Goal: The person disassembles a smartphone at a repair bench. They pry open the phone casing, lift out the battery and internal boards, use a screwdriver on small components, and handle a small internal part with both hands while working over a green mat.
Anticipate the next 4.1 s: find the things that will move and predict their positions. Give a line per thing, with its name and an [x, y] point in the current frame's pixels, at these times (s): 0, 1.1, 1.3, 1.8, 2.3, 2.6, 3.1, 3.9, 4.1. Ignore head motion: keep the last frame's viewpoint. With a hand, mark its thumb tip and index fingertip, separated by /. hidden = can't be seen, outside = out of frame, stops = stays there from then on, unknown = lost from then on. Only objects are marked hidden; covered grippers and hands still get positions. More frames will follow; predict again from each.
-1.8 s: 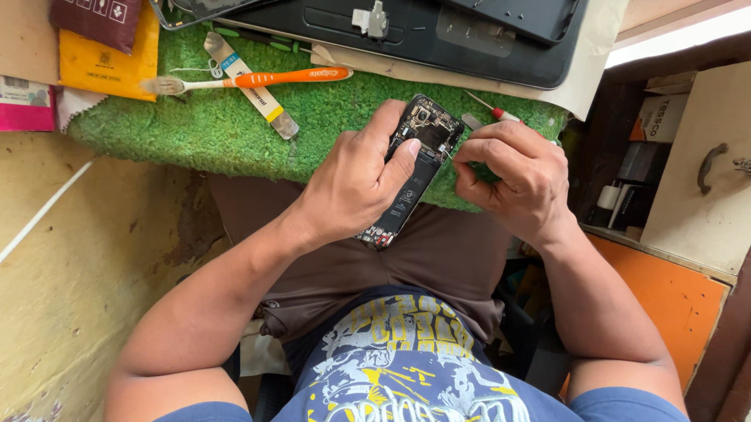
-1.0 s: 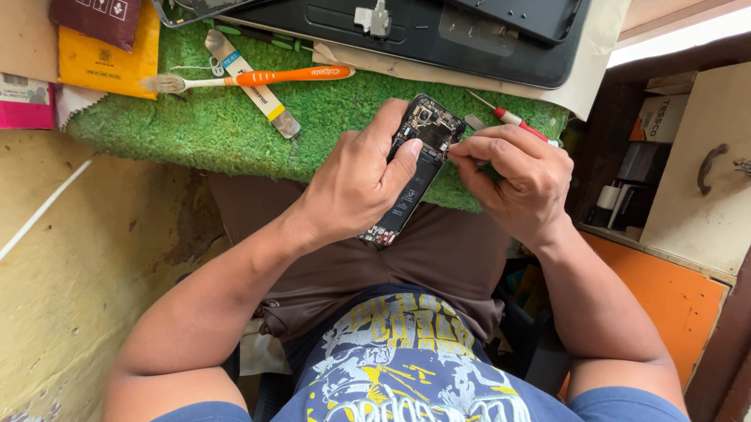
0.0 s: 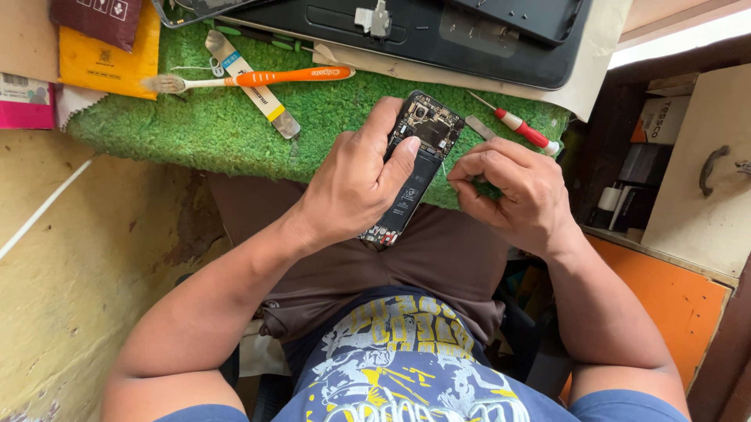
opened black smartphone: [411, 169] [419, 163] [417, 158] [405, 152] [399, 155] stops
left hand: [417, 139]/[409, 112] [443, 152]/[437, 102] [433, 156]/[427, 99] [423, 189]/[416, 95] [423, 191]/[419, 97] stops
right hand: [459, 182]/[459, 173] [465, 188]/[457, 170] [463, 182]/[462, 162] [457, 181]/[449, 164] [454, 171]/[459, 157] [464, 179]/[470, 159] [458, 168]/[464, 164] [454, 165]/[456, 156] [461, 176]/[464, 153]

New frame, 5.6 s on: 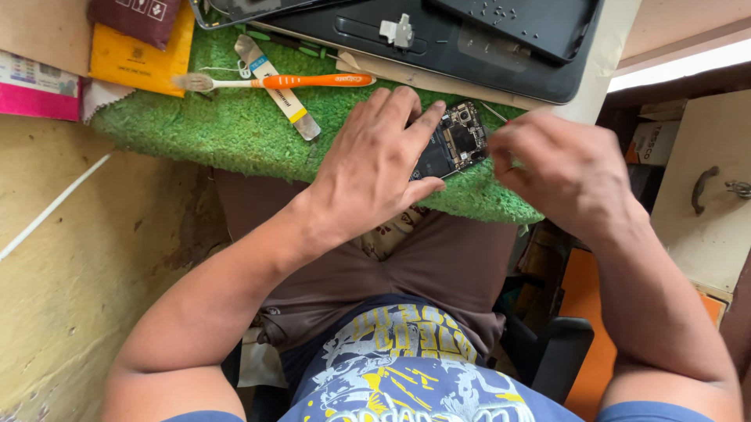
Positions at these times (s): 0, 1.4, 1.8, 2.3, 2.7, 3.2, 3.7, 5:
opened black smartphone: [425, 154] [438, 152] [437, 151] [434, 150] [437, 149] [438, 151] [441, 148] [423, 148]
red and white precision screwdriver: [500, 117] [520, 196] [516, 197] [520, 198] [535, 201] [548, 192] [537, 183] [574, 144]
left hand: [437, 188]/[437, 103] [451, 186]/[461, 170] [450, 185]/[461, 167] [466, 186]/[476, 159] [471, 178]/[474, 169] [472, 172]/[475, 158] [470, 173]/[473, 155] [441, 184]/[454, 159]
right hand: [496, 162]/[497, 147] [498, 199]/[489, 171] [491, 197]/[485, 171] [495, 197]/[490, 171] [507, 197]/[500, 173] [518, 187]/[517, 156] [512, 189]/[506, 159] [547, 153]/[620, 119]

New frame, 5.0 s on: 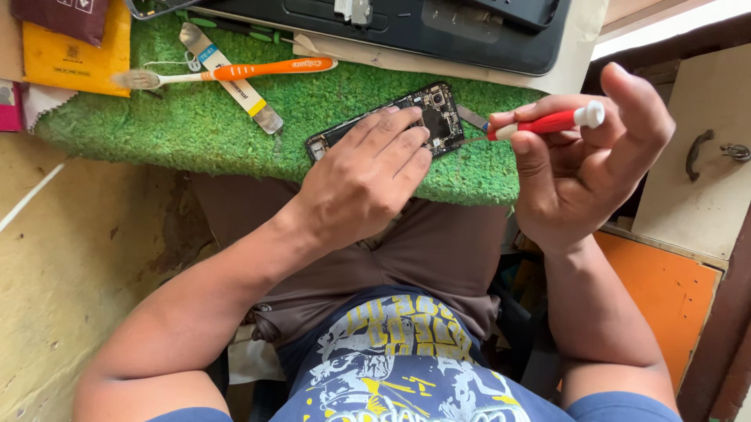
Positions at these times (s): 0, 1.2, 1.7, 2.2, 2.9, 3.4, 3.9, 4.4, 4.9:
opened black smartphone: [386, 136] [379, 135] [379, 135] [375, 139] [372, 141] [373, 144] stops
red and white precision screwdriver: [534, 125] [483, 144] [458, 164] [441, 163] [453, 162] [446, 164] [447, 167] [446, 173] [457, 168]
left hand: [408, 175]/[420, 147] [401, 176]/[411, 151] [402, 177]/[412, 150] [404, 169]/[403, 154] [405, 170]/[395, 126] [407, 173]/[420, 148] [404, 174]/[425, 142] [409, 182]/[417, 151] [418, 176]/[420, 144]
right hand: [516, 135]/[592, 92] [468, 152]/[508, 105] [461, 160]/[461, 143] [454, 181]/[448, 153] [461, 155]/[462, 141] [456, 163]/[456, 147] [466, 163]/[450, 142] [437, 177]/[453, 155] [454, 165]/[471, 136]

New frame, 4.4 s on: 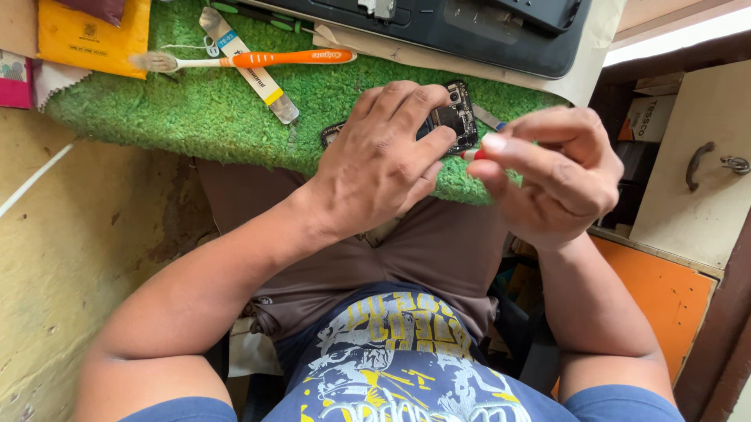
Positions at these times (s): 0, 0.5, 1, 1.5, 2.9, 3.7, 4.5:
opened black smartphone: [399, 131] [398, 133] [400, 134] [403, 134] [414, 137] [415, 135] [399, 131]
red and white precision screwdriver: [481, 155] [491, 148] [514, 146] [540, 140] [564, 134] [556, 123] [546, 119]
left hand: [435, 166]/[447, 134] [443, 162]/[449, 129] [448, 147]/[444, 131] [454, 149]/[449, 133] [449, 33]/[446, 31] [446, 190]/[440, 97] [407, 179]/[425, 92]
right hand: [469, 160]/[492, 135] [487, 149]/[510, 116] [537, 143]/[532, 128] [575, 140]/[573, 119] [607, 134]/[616, 109] [589, 119]/[617, 81] [540, 116]/[601, 66]

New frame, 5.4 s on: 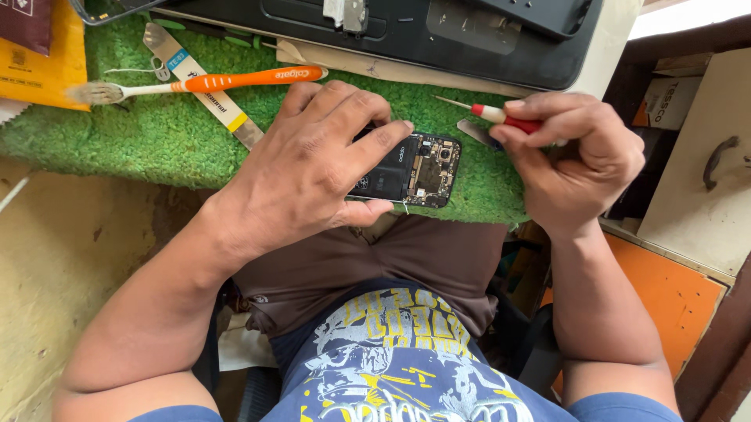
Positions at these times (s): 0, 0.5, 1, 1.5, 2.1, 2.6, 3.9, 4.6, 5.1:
opened black smartphone: [378, 165] [381, 161] [383, 162] [380, 163] [372, 154] [370, 154] [370, 152] [366, 152] [362, 151]
red and white precision screwdriver: [505, 118] [490, 111] stops
small metal pry blade with blue end: [478, 135] [475, 129] [506, 148] [459, 201] [450, 194] [447, 196] [439, 196] [433, 199] [451, 188]
left hand: [377, 214]/[401, 128] [380, 208]/[400, 122] [385, 214]/[407, 121] [392, 208]/[400, 123] [388, 200]/[387, 114] [389, 201]/[386, 116] [391, 198]/[388, 112] [397, 204]/[404, 151] [397, 197]/[399, 125]
right hand: [499, 124]/[530, 129] [481, 153]/[498, 134] [506, 139]/[514, 135] [460, 211]/[459, 208] [445, 198]/[450, 203] [439, 202]/[444, 210] [438, 202]/[433, 203] [430, 205]/[437, 205] [449, 196]/[442, 188]

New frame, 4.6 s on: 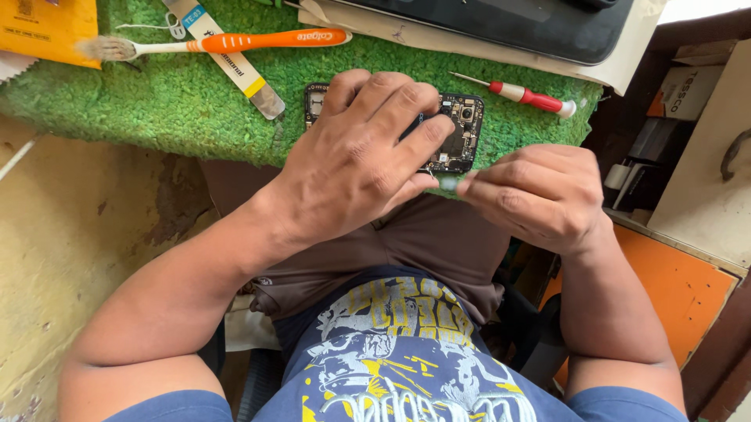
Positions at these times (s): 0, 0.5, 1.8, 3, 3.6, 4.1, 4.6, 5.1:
small metal pry blade with blue end: [453, 184] [469, 172] [451, 164] [453, 161] [454, 168] [461, 164] [461, 167] [481, 166]
left hand: [424, 183]/[438, 125] [425, 176]/[435, 97] [425, 168]/[424, 92] [428, 168]/[430, 82] [436, 169]/[438, 68] [442, 169]/[444, 69] [445, 175]/[454, 72] [441, 168]/[455, 73]
right hand: [459, 184]/[468, 184] [478, 177]/[474, 166] [457, 170]/[461, 168] [468, 167]/[467, 158] [457, 176]/[456, 176] [465, 173]/[464, 172] [462, 171]/[464, 175] [485, 176]/[488, 177]

